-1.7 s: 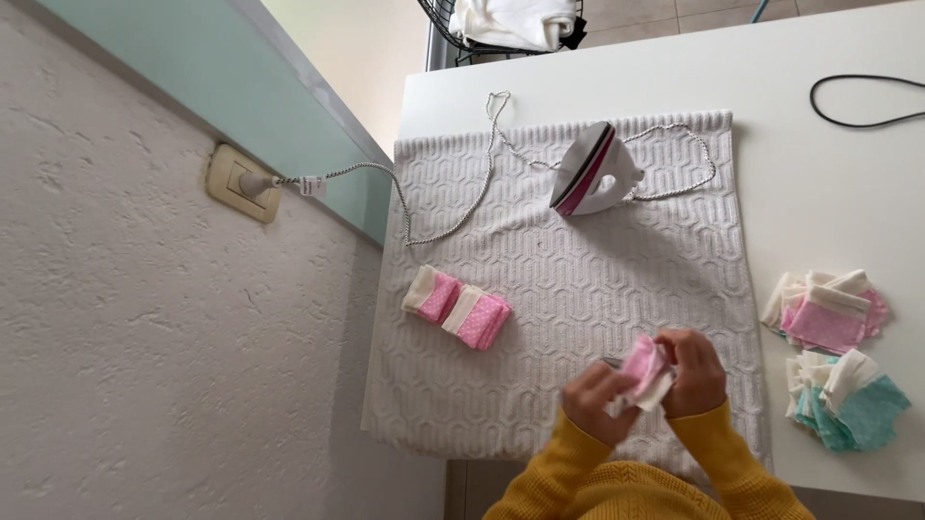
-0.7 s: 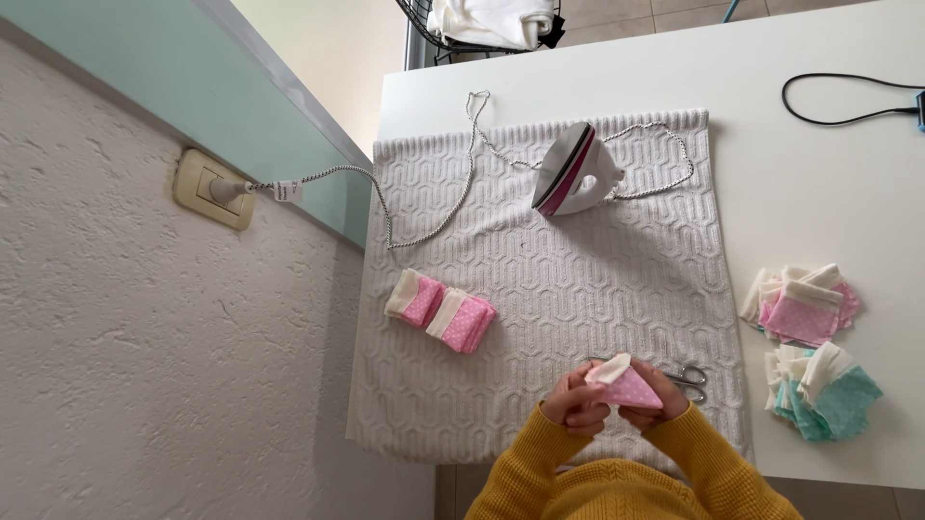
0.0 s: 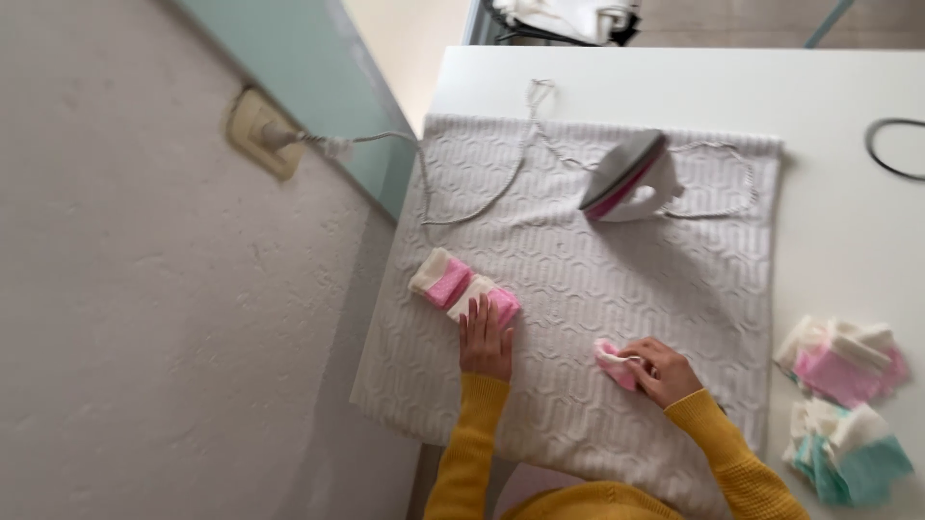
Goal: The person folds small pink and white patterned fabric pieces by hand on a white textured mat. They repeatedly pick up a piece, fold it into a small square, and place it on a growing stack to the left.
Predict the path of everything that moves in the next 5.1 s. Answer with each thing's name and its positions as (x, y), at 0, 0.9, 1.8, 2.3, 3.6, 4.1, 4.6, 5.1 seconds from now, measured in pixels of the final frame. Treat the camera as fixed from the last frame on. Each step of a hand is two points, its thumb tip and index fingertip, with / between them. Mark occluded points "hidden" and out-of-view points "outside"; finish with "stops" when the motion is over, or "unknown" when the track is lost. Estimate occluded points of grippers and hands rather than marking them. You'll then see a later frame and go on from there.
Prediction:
pink dotted fabric piece with cream cuff: (616, 363) (601, 350) stops
small bundle of pink and cream fabric pieces: (488, 302) (462, 304) (479, 336) (511, 362) (517, 365) (515, 352) (514, 368) (514, 368)
left hand: (513, 325)/(497, 300) (458, 321)/(441, 307) (473, 343)/(432, 310) (503, 376)/(482, 359) (506, 373)/(490, 351) (527, 387)/(523, 347) (491, 345)/(478, 313) (499, 356)/(483, 320)
right hand: (630, 365)/(623, 351) (493, 312)/(499, 302) (521, 338)/(524, 331) (542, 366)/(556, 352) (542, 371)/(554, 358) (501, 400)/(508, 346) (496, 290)/(505, 277) (494, 298)/(501, 284)

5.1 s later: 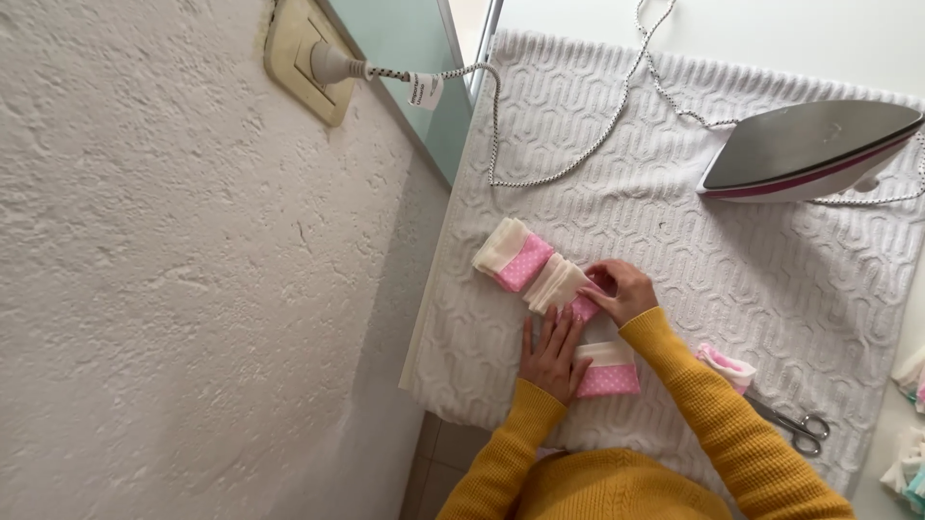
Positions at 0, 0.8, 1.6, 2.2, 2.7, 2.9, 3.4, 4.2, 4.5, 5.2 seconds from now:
pink dotted fabric piece with cream cuff: (565, 289) (616, 288) (626, 282) (570, 299) (575, 304) (570, 298) (566, 296) (599, 374) (601, 372) (609, 372)
left hand: (591, 360)/(575, 317) (552, 317)/(539, 314) (588, 370)/(584, 354) (562, 332)/(555, 327) (562, 336)/(556, 330) (542, 328)/(538, 323) (548, 328)/(548, 314) (589, 378)/(560, 341) (590, 377)/(562, 343) (610, 381)/(584, 343)
right hand: (583, 287)/(593, 271) (648, 275)/(648, 258) (650, 274)/(657, 251) (589, 292)/(591, 258) (593, 309)/(600, 287) (597, 288)/(590, 274) (581, 291)/(574, 270) (621, 374)/(635, 364) (624, 376)/(643, 354) (622, 369)/(642, 358)

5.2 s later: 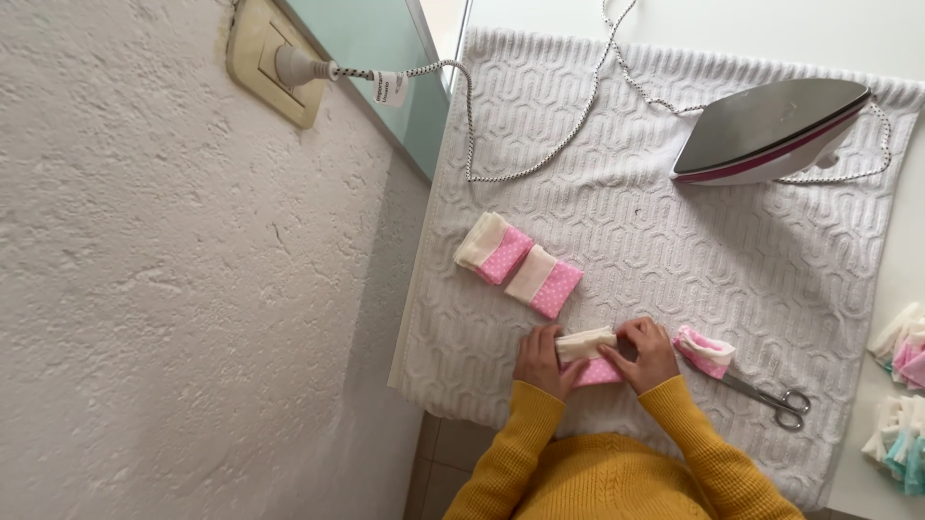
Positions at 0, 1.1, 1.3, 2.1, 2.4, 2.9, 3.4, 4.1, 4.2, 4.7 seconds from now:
pink dotted fabric piece with cream cuff: (704, 351) (704, 351) hidden hidden hidden hidden hidden (724, 361) (727, 366) (824, 449)
small bundle of pink and cream fabric pieces: (590, 360) (540, 286) (529, 274) (544, 285) stops
pink dotted fabric piece with cream cuff: (588, 355) (540, 284) (529, 272) hidden hidden hidden hidden hidden hidden hidden
left hand: (586, 363)/(559, 327) (515, 307)/(503, 295) (559, 317)/(553, 287) (518, 294)/(497, 274) (484, 270)/(447, 260) (444, 277)/(433, 268) (506, 250)/(494, 217) (693, 371)/(713, 342) (697, 365)/(715, 341) (765, 412)/(771, 412)
right hand: (600, 351)/(618, 339) (540, 267)/(540, 253) (543, 268)/(541, 250) (527, 240)/(530, 230) (500, 234)/(510, 226) (489, 240)/(490, 235) (535, 236)/(532, 217) (716, 373)/(730, 348) (712, 367)/(724, 354) (805, 406)/(793, 407)

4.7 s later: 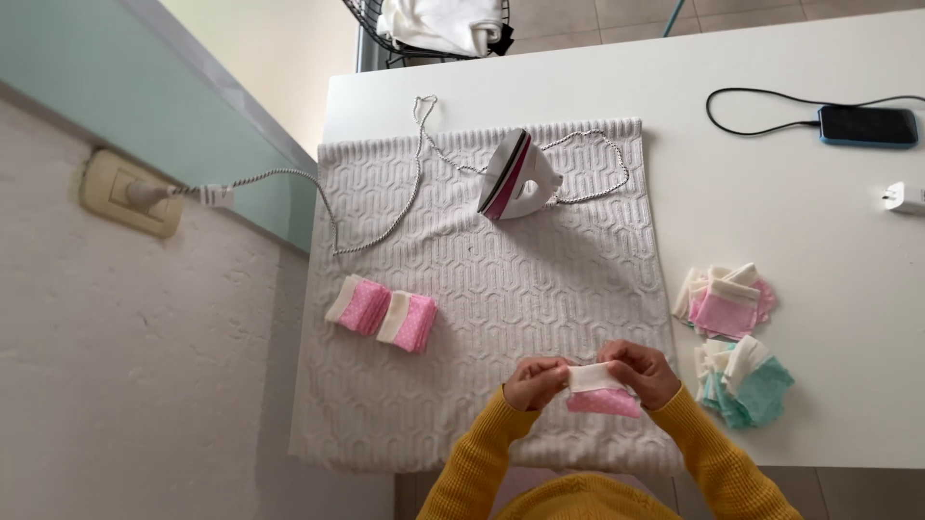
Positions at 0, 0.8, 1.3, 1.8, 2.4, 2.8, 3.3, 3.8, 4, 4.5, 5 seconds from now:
pink dotted fabric piece with cream cuff: (601, 389) (587, 387) (594, 380) (598, 378) (596, 384) (590, 379) (588, 376) (577, 373) (565, 367) (533, 370) (451, 358)
left hand: (567, 375)/(576, 375) (579, 392)/(570, 381) (591, 391)/(590, 369) (599, 392)/(593, 365) (586, 383)/(588, 375) (600, 376)/(597, 365) (568, 360)/(565, 359) (554, 355)/(550, 346) (537, 352)/(538, 346) (510, 350)/(504, 352) (419, 352)/(415, 344)
right hand: (610, 366)/(608, 371) (606, 383)/(597, 376) (603, 389)/(594, 367) (613, 374)/(595, 378) (616, 365)/(600, 366) (591, 385)/(577, 369) (609, 362)/(604, 351) (598, 367)/(603, 356) (579, 387)/(582, 361) (547, 361)/(547, 321) (450, 334)/(454, 330)

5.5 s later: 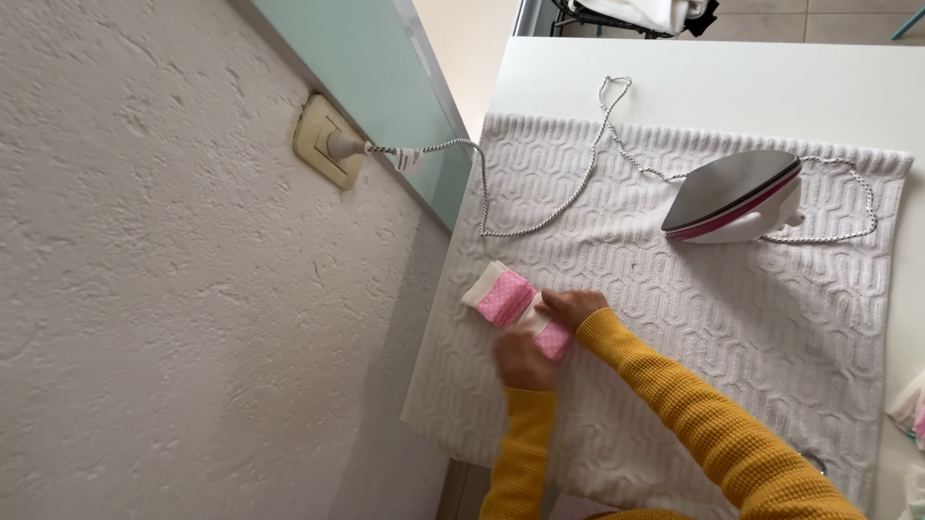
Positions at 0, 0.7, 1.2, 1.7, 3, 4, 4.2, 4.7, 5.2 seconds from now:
pink dotted fabric piece with cream cuff: (549, 329) (575, 342) (706, 406) (732, 431) (555, 328) stops
pink dotted fabric piece with cream cuff: outside outside outside outside outside (726, 417) (719, 419) (754, 405) (743, 409)
left hand: (525, 334)/(519, 321) (582, 357)/(545, 319) (713, 404)/(716, 397) (740, 426)/(740, 418) (530, 324)/(505, 306) (738, 405)/(729, 401) (718, 401)/(714, 403) (776, 446)/(760, 419) (748, 427)/(724, 392)
right hand: (538, 307)/(553, 300) (582, 324)/(583, 320) (758, 414)/(753, 389) (801, 421)/(795, 414) outside (797, 440)/(774, 418) (791, 446)/(772, 424) (770, 454)/(779, 438) (752, 455)/(780, 450)

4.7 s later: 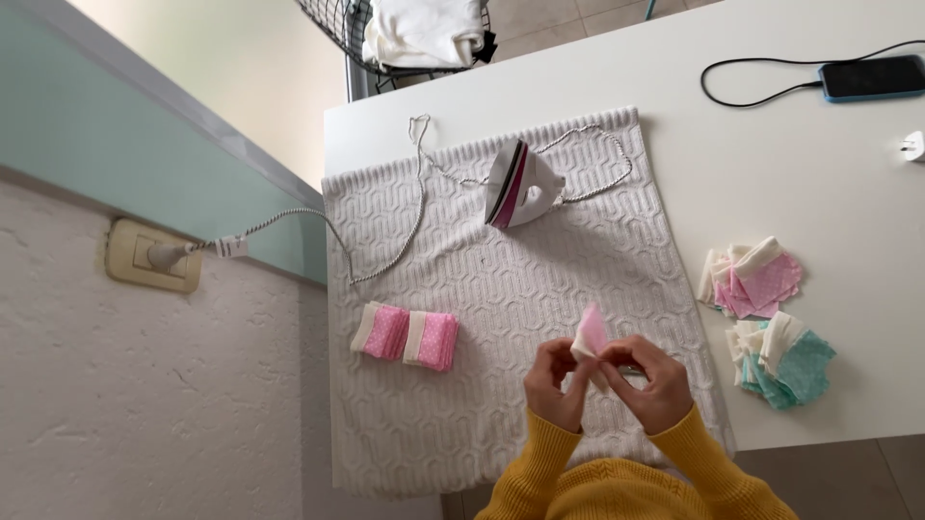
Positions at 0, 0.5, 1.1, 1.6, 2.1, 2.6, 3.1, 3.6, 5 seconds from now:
pink dotted fabric piece with cream cuff: (590, 335) (583, 343) (576, 379) (622, 371) (600, 377) (609, 365) (607, 388) (610, 415) (584, 362)
left hand: (596, 360)/(582, 344) (577, 354)/(552, 334) (564, 355)/(545, 366) (608, 381)/(600, 378) (562, 358)/(583, 357) (568, 359)/(591, 359) (569, 370)/(578, 369) (587, 388)/(585, 373) (550, 357)/(546, 352)
right hand: (600, 369)/(602, 353) (585, 376)/(596, 362) (583, 390)/(590, 379) (612, 352)/(628, 328) (626, 379)/(596, 364) (633, 348)/(617, 350) (633, 349)/(613, 369) (628, 393)/(629, 420) (609, 368)/(608, 355)

